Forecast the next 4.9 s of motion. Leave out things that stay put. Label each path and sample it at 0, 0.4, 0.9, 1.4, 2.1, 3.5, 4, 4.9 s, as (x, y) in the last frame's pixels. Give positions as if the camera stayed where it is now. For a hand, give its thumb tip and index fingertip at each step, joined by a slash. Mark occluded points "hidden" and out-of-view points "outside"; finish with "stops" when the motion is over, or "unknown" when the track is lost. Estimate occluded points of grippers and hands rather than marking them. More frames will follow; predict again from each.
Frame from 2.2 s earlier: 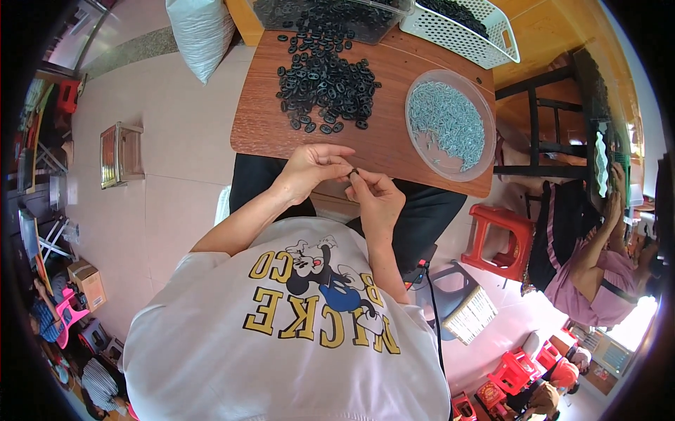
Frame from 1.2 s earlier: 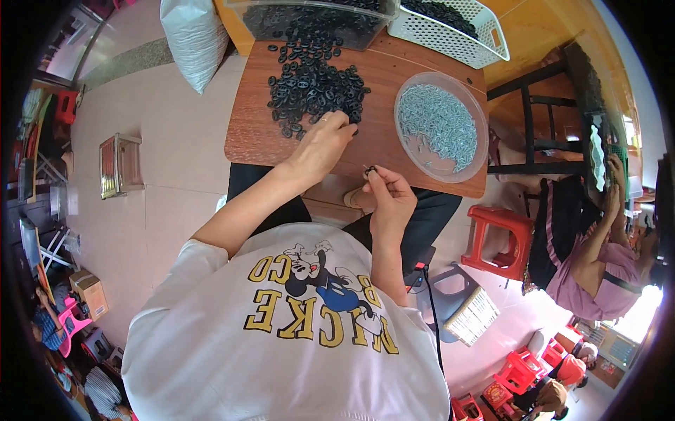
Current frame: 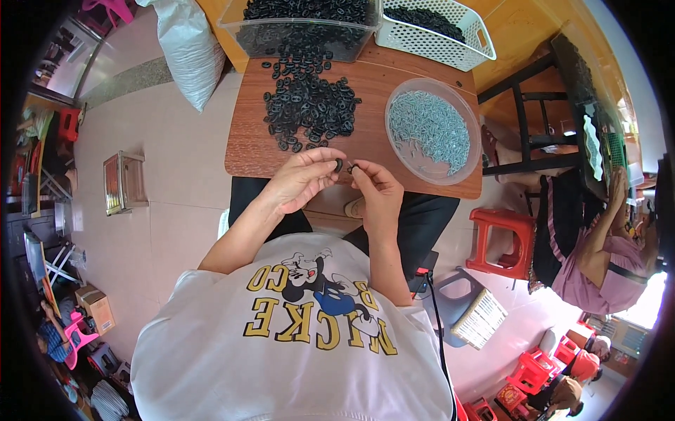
black oval plastic piece: (353, 166) (343, 175) (342, 173) (344, 174) (344, 177) (342, 181) (367, 120) hidden
black oval plastic piece: (337, 165) (342, 160) (346, 165) (346, 167) (345, 174) (343, 179) (367, 118) hidden
left hand: (332, 162)/(343, 154) (332, 157)/(337, 151) (335, 163)/(339, 155) (336, 169)/(340, 162) (338, 187)/(341, 170) (334, 189)/(338, 177) (327, 172)/(329, 147) (276, 155)/(279, 145)
right hand: (356, 171)/(356, 162) (349, 177)/(349, 172) (347, 176)/(348, 174) (348, 177)/(350, 164) (349, 185)/(350, 169) (346, 188)/(346, 175) (379, 122)/(376, 115) (325, 142)/(325, 135)

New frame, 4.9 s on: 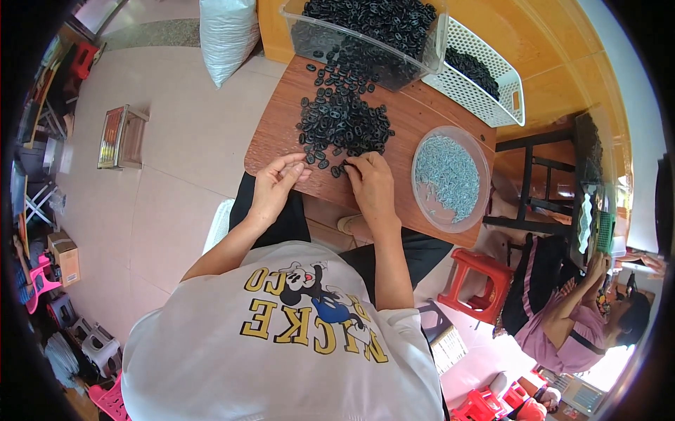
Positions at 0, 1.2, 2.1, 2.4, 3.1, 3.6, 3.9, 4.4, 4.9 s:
black oval plastic piece: hidden hidden hidden hidden hidden hidden hidden (380, 188) (428, 237)
left hand: (300, 166)/(304, 155) (335, 154)/(334, 148) (330, 155)/(337, 151) (329, 152)/(334, 145) (327, 152)/(331, 147) (333, 156)/(334, 150) (337, 159)/(338, 151) (375, 191)/(373, 190) (426, 203)/(428, 199)
right hand: (352, 166)/(353, 159) (370, 188)/(374, 178) (368, 195)/(371, 186) (367, 196)/(370, 188) (366, 196)/(368, 188) (363, 194)/(364, 186) (363, 196)/(366, 188) (382, 197)/(381, 190) (427, 241)/(428, 236)

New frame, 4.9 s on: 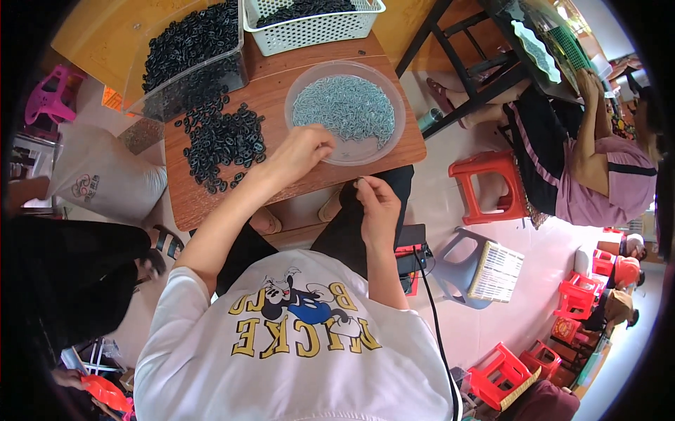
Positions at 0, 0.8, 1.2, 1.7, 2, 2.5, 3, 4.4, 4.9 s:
black oval plastic piece: (359, 180) (372, 180) (316, 163) (277, 171) (279, 173) (279, 176) (278, 183) (276, 197) (295, 183)
small metal pin: hidden hidden (292, 154) (272, 170) (275, 173) (276, 175) (275, 183) (275, 197) (292, 183)
left hand: (329, 151)/(330, 146) (348, 133)/(347, 130) (282, 156)/(288, 152) (261, 172)/(262, 165) (263, 175)/(264, 169) (265, 177)/(263, 172) (267, 185)/(266, 180) (266, 200)/(266, 185) (270, 170)/(269, 161)
right hand: (360, 184)/(359, 178) (374, 183)/(373, 178) (320, 167)/(320, 157) (281, 175)/(281, 169) (283, 177)/(283, 172) (281, 180)/(283, 176) (279, 187)/(281, 185) (280, 199)/(281, 199) (299, 185)/(299, 181)

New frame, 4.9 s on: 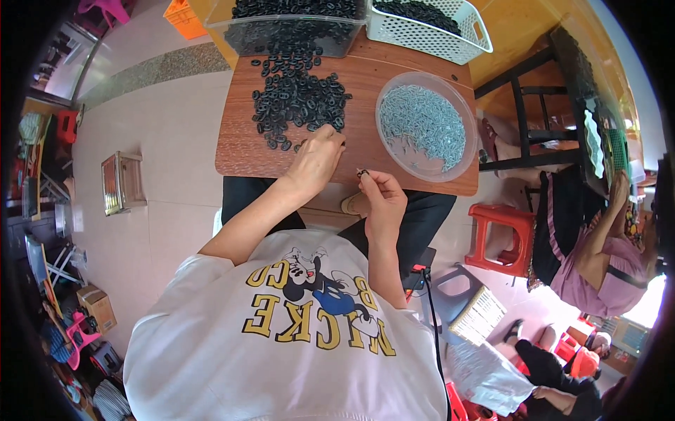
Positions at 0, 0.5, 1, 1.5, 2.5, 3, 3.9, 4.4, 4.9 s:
black oval plastic piece: (363, 173) (360, 168) (352, 172) (350, 170) (346, 175) (352, 177) (355, 177) (346, 177) (350, 169)
black oval plastic piece: (343, 143) (352, 158) (349, 163) (349, 167) (345, 173) (350, 177) (351, 177) (343, 177) (346, 168)
left hand: (339, 149)/(341, 140) (345, 158)/(351, 152) (341, 164)/(346, 158) (345, 178)/(352, 160) (337, 182)/(347, 166) (342, 187)/(355, 170) (345, 183)/(355, 170) (338, 182)/(347, 169) (337, 186)/(343, 151)
right hand: (366, 176)/(367, 172) (366, 170)/(366, 163) (356, 175)/(357, 169) (353, 176)/(358, 159) (350, 181)/(354, 167) (358, 181)/(361, 168) (361, 178)/(360, 169) (352, 182)/(350, 170) (358, 171)/(356, 161)

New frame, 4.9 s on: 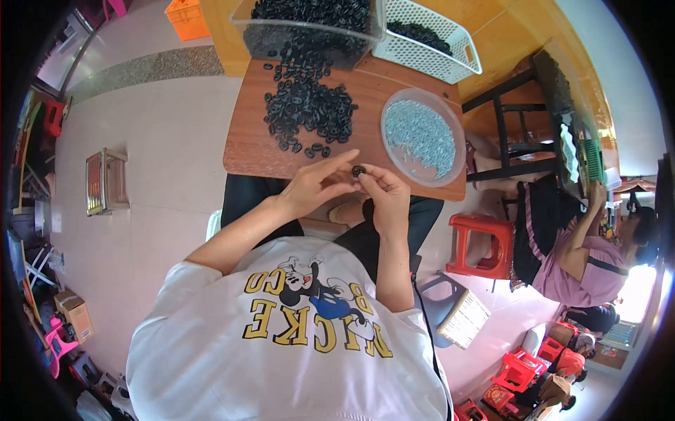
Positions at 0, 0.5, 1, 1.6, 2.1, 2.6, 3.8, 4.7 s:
black oval plastic piece: hidden hidden (355, 108) (374, 185) (397, 212) (400, 208) (359, 161) (355, 165)
left hand: (347, 187)/(355, 154) (296, 179)/(298, 162) (297, 177)/(302, 169) (362, 148)/(367, 141) (406, 164)/(409, 161) (406, 164)/(411, 160) (348, 156)/(351, 150) unknown
right hand: (366, 173)/(365, 164) (384, 83)/(384, 74) (362, 105)/(362, 106) (374, 188)/(372, 183) (398, 215)/(398, 208) (401, 209)/(402, 203) (361, 166)/(359, 157) (358, 168)/(358, 164)

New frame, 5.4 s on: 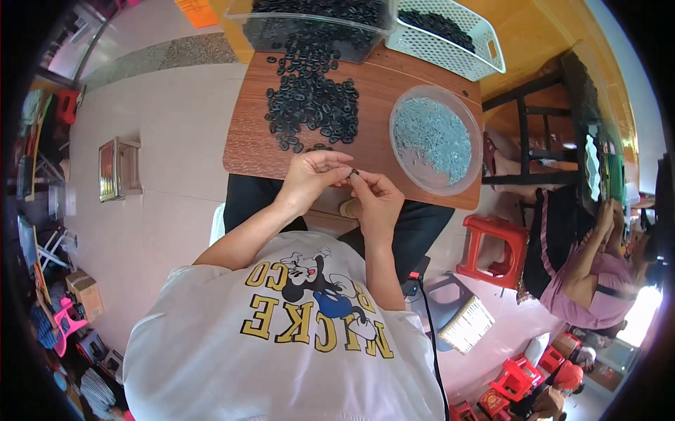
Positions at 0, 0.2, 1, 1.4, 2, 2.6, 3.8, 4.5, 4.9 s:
black oval plastic piece: (353, 173) (354, 174) (357, 187) (358, 186) (360, 177) (354, 177) (353, 176) (352, 157) hidden
black oval plastic piece: hidden hidden (328, 152) (335, 159) (349, 166) (350, 164) (354, 173) (352, 154) hidden
left hand: (344, 168)/(348, 158) (345, 172)/(347, 162) (325, 162)/(325, 151) (329, 162)/(334, 152) (343, 165)/(348, 160) (341, 163)/(346, 159) (344, 186)/(350, 168) (344, 171)/(349, 147) (263, 128)/(266, 111)
right hand: (356, 176)/(356, 172) (356, 178)/(356, 175) (358, 191)/(359, 187) (360, 190)/(361, 185) (362, 181)/(361, 174) (358, 180)/(358, 173) (356, 185)/(359, 167) (359, 160)/(359, 147) (435, 51)/(441, 43)

